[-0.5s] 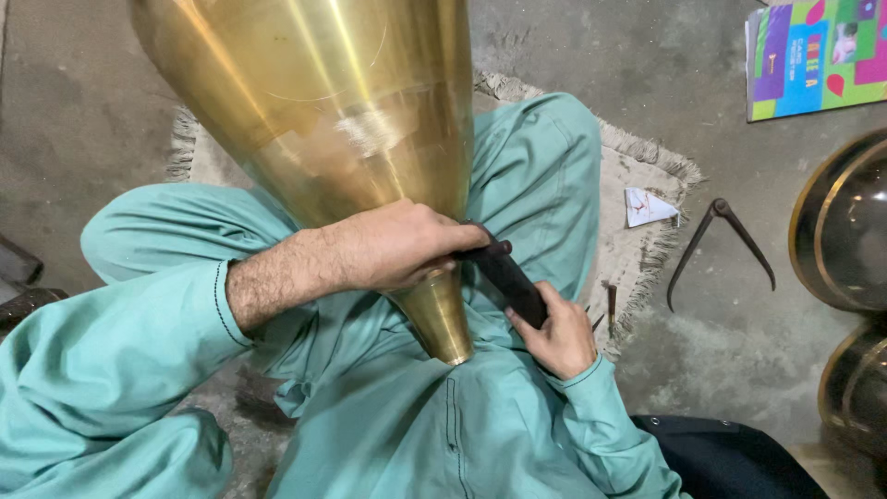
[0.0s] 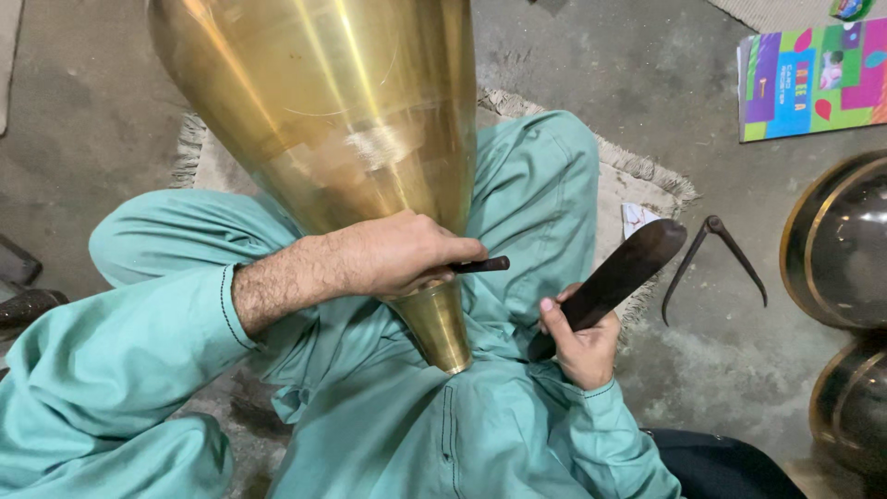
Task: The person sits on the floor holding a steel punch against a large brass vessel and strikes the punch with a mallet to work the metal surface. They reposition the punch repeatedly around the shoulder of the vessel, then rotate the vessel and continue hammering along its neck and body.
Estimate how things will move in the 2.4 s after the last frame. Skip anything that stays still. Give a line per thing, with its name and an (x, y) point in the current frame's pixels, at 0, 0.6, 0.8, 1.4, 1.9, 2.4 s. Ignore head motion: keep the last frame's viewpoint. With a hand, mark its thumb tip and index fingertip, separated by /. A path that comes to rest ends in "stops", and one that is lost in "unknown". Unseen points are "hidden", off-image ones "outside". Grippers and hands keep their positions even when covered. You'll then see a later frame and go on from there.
dark wooden mallet: (613, 284) (547, 284) (552, 284) (612, 253) (598, 233) (578, 238)
steel punch: (474, 266) (475, 268) (470, 266) (461, 262) (450, 262) (446, 257)
left hand: (446, 282)/(482, 260) (447, 283)/(480, 261) (447, 283)/(480, 259) (440, 280)/(465, 256) (436, 284)/(459, 254) (427, 281)/(448, 247)
right hand: (544, 303)/(557, 299) (542, 300)/(558, 296) (549, 300)/(559, 291) (549, 282)/(570, 274) (554, 263)/(570, 251) (566, 265)/(572, 248)

